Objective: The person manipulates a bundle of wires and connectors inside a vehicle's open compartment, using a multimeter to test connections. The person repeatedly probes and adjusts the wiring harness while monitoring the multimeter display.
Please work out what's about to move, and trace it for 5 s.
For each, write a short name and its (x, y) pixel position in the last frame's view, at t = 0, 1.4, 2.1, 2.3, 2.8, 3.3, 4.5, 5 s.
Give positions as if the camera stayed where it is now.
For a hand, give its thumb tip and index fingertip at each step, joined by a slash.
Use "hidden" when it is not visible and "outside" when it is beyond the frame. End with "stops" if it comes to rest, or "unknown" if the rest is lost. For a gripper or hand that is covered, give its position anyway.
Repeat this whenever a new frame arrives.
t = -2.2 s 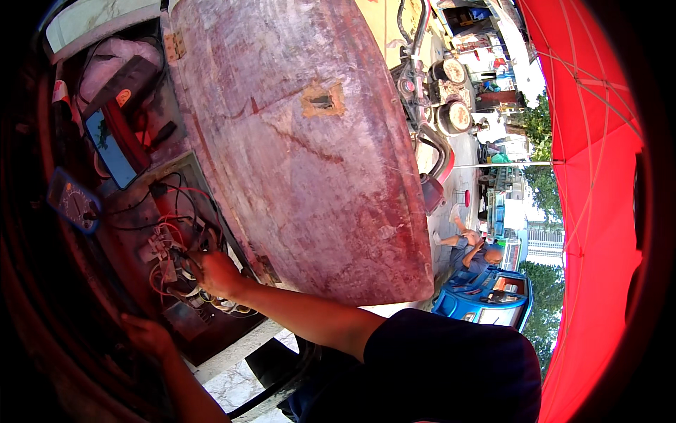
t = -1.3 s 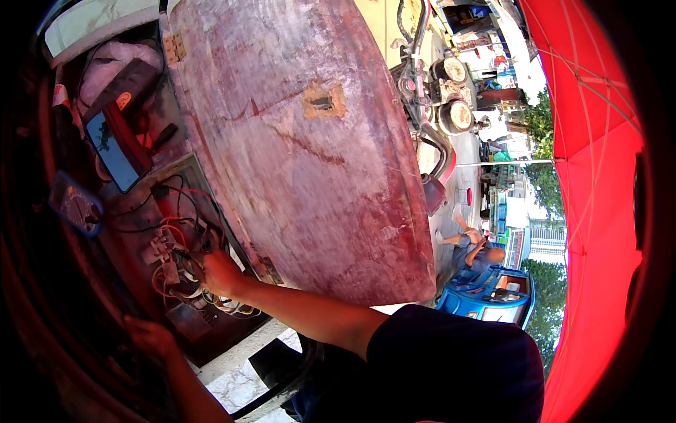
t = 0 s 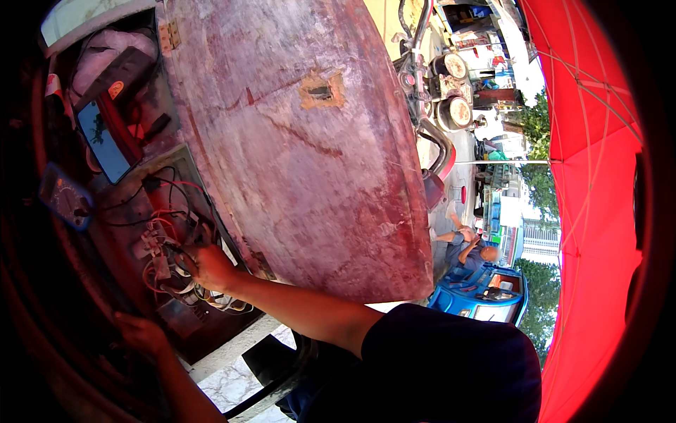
right hand: (185, 257)/(183, 256) (180, 243)/(179, 239) (178, 242)/(175, 236) (178, 240)/(173, 232) (178, 240)/(175, 233) (176, 240)/(175, 234) (187, 258)/(186, 255) (185, 256)/(185, 254)

